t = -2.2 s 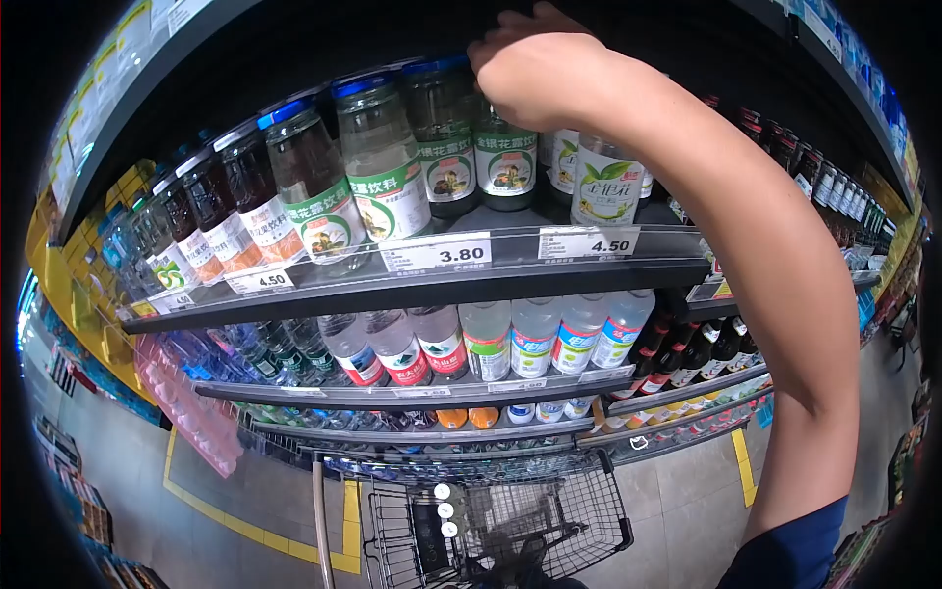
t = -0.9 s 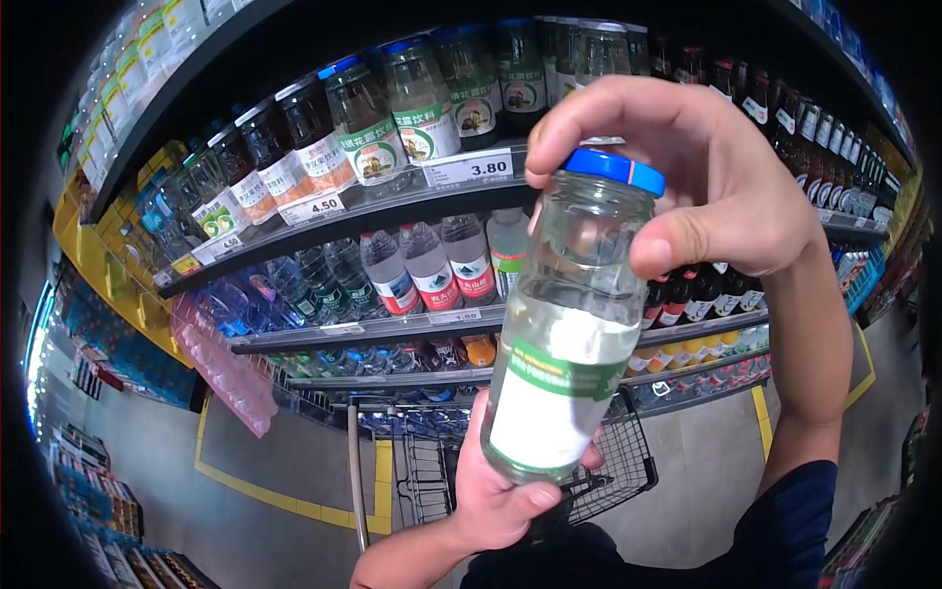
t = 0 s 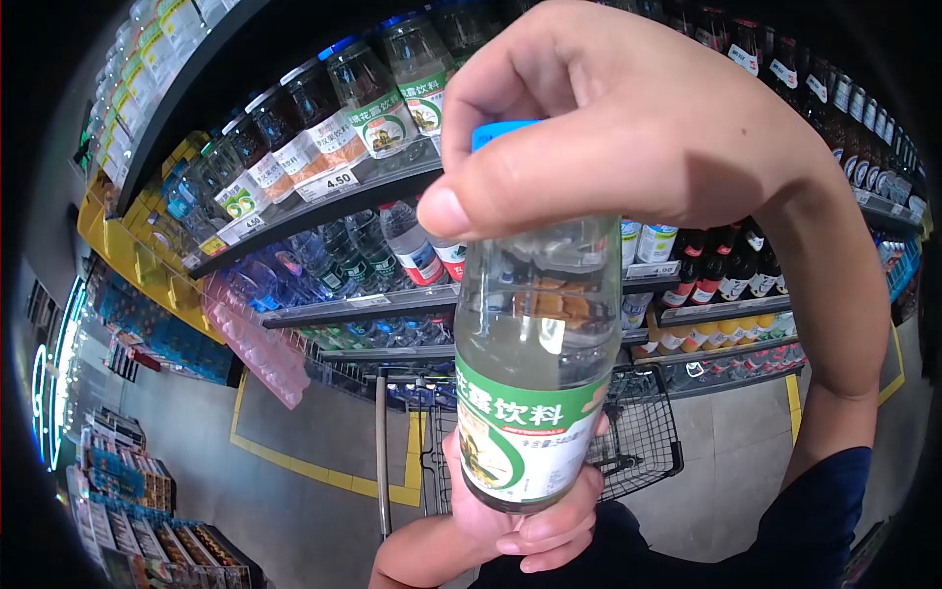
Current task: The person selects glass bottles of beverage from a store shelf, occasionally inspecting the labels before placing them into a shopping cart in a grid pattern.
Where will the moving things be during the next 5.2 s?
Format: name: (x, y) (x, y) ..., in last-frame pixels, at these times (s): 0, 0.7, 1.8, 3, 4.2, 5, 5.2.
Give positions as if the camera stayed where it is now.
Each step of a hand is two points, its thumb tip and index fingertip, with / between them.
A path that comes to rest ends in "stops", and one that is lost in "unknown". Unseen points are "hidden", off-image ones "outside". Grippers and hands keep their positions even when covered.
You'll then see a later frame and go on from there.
blue-capped glass bottle with green label: (533, 339) (553, 361) (573, 350) (491, 23) (483, 61) stops
left hand: (446, 401)/(605, 413) (473, 403)/(615, 442) (474, 456)/(605, 419) (539, 441)/(541, 421) (535, 434)/(539, 423) (571, 458)/(573, 446) (575, 457)/(575, 445)
right hand: (469, 228)/(513, 204) (492, 240)/(503, 202) (517, 285)/(495, 253) outside outside (656, 102)/(668, 104) (658, 110)/(670, 108)

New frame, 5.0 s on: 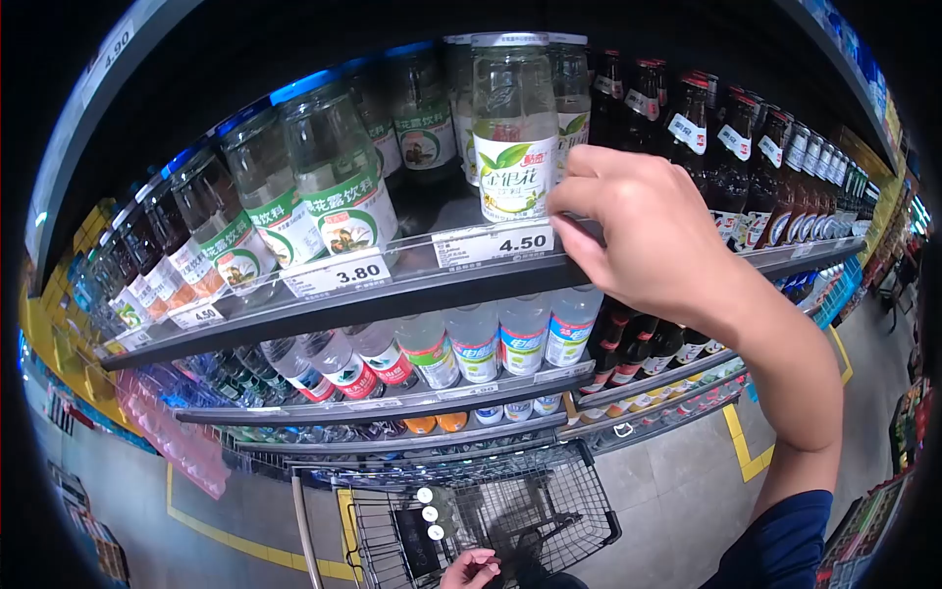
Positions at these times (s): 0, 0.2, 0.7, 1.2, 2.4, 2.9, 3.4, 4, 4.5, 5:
white 4.50 price tag: (495, 243) (495, 244) (491, 245) (493, 245) (485, 243) (504, 240) (533, 239) (546, 236) stops
white-capped glass bottle with leaf label: (515, 133) (515, 133) (515, 133) (515, 133) (515, 133) (515, 133) (515, 133) (516, 134) (549, 71) (436, 470)
right hand: (564, 223)/(581, 221) (565, 229)/(584, 224) (564, 230)/(579, 229) (570, 228)/(584, 213) (492, 244)/(504, 240) (513, 234)/(526, 229) (550, 234)/(559, 222) (504, 77)/(560, 88) (517, 7)/(559, 10) (318, 491)/(362, 409)

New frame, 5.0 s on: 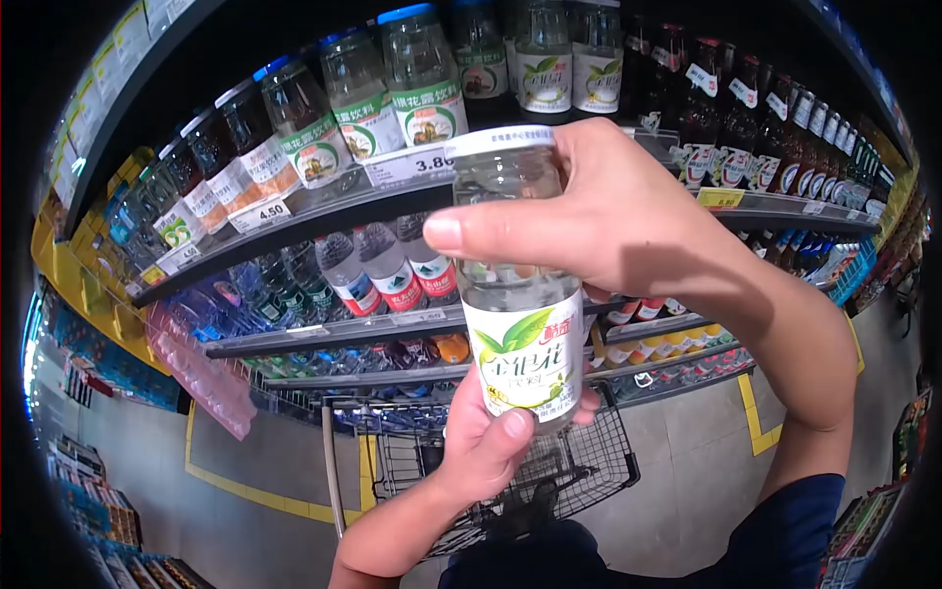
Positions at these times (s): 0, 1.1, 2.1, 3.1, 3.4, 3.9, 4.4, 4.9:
white-capped glass bottle with leaf label: (518, 287) (484, 491) (463, 489) stops
white-capped glass bottle with leaf label: (543, 62) (543, 62) (543, 62) (543, 62) (543, 62) (541, 63) (567, 103) (481, 491)
white-capped glass bottle with leaf label: (596, 59) (596, 59) (596, 59) (596, 59) (596, 59) (633, 44) (789, 72) (536, 448)
left hand: (516, 416)/(554, 332) (484, 530)/(475, 520) (486, 534)/(478, 528) (434, 61)/outside (558, 21)/outside (567, 55)/(528, 62) (627, 144)/(565, 13) (499, 502)/(477, 474)
right hand: (450, 235)/(470, 212) (478, 498)/(484, 480) (476, 493)/(482, 476) (602, 26)/outside (597, 27)/outside (592, 32)/outside (710, 131)/(788, 61) (528, 457)/(535, 431)

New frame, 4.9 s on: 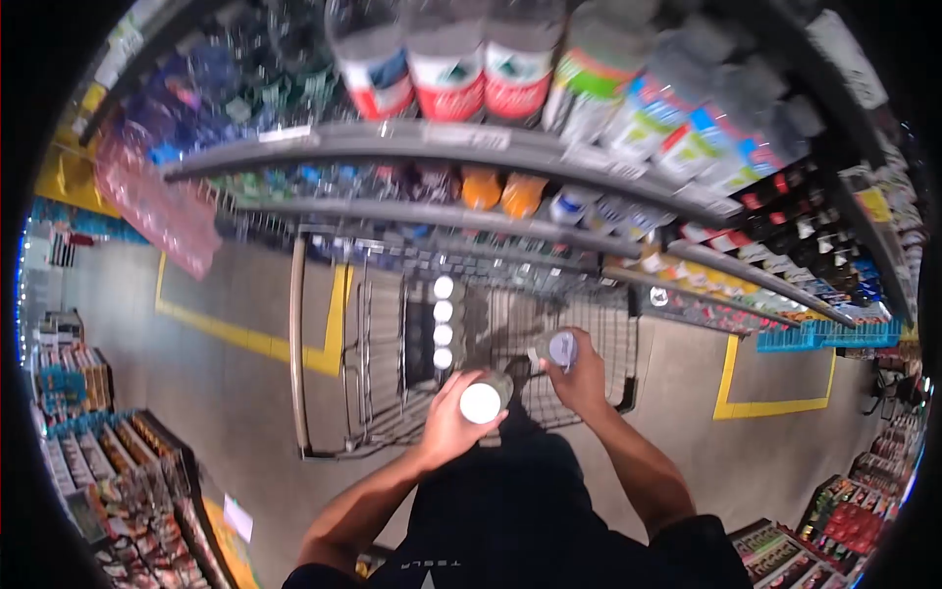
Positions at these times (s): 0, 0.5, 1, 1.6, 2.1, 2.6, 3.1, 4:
white-capped glass bottle with leaf label: (484, 398) (458, 391) (452, 383) (444, 380) (440, 380) (442, 383) (442, 383) hidden
white-capped glass bottle with leaf label: (556, 350) (498, 370) (484, 388) (463, 392) stops
left hand: (502, 416)/(484, 373) (464, 401)/(462, 378) (454, 390)/(454, 371) (449, 390)/(452, 369) (442, 393)/(442, 372) (450, 416)/(444, 402) (447, 418)/(443, 406) (601, 454)/(590, 416)
right hand: (546, 361)/(565, 332) (499, 380)/(501, 357) (489, 398)/(479, 379) (465, 404)/(463, 384) (448, 405)/(454, 384) (515, 356)/(522, 336) unknown

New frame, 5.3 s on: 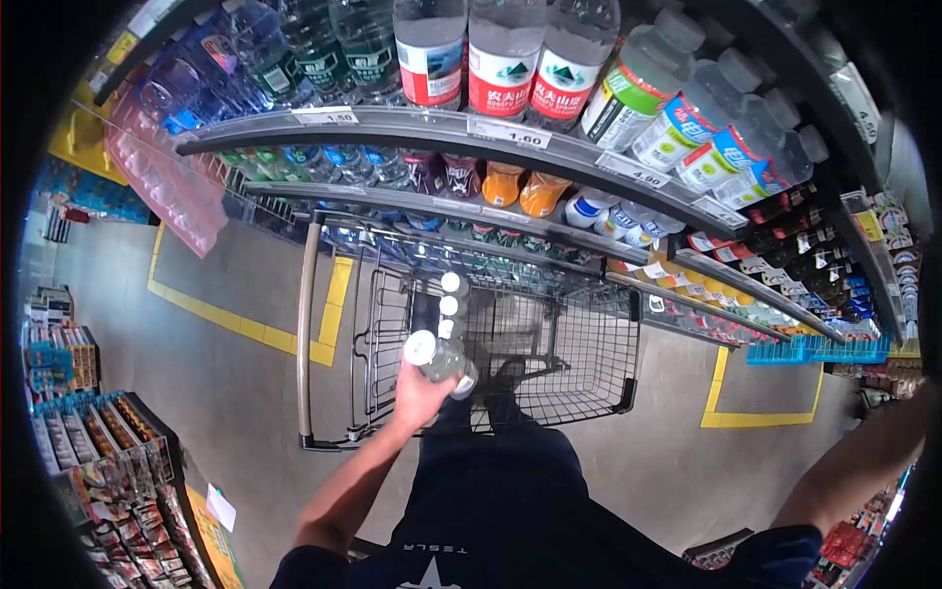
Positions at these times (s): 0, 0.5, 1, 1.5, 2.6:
white-capped glass bottle with leaf label: (437, 358) (491, 342) (478, 369) (471, 375) (467, 369)
white-capped glass bottle with leaf label: hidden (543, 345) (500, 341) (481, 344) (469, 347)
left hand: (462, 367)/(437, 334) (492, 356)/(496, 334) (474, 366)/(487, 359) (472, 368)/(481, 365) (458, 407)/(459, 384)

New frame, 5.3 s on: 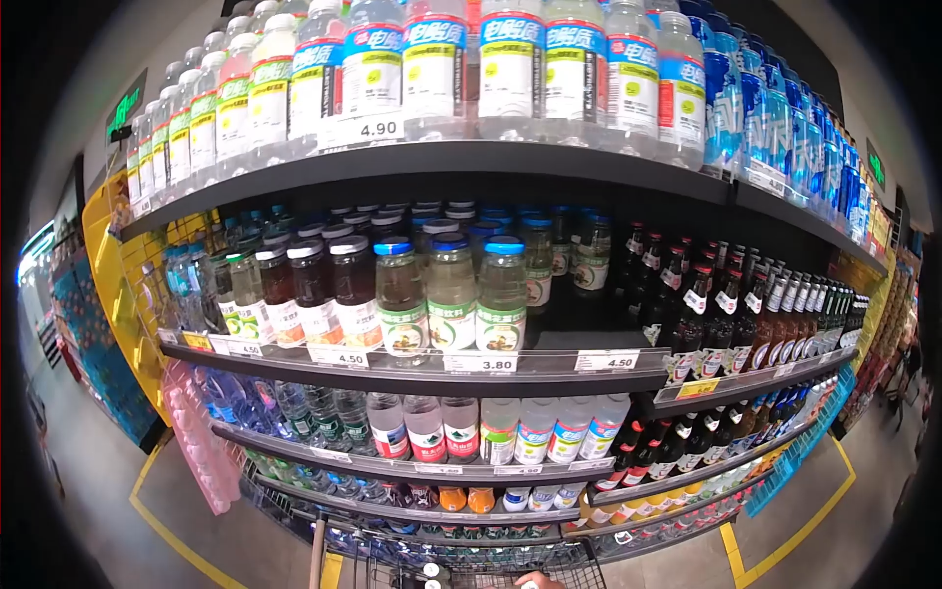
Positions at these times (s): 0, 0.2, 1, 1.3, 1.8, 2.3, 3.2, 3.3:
white-capped glass bottle with leaf label: hidden outside outside (469, 588) outside outside hidden hidden

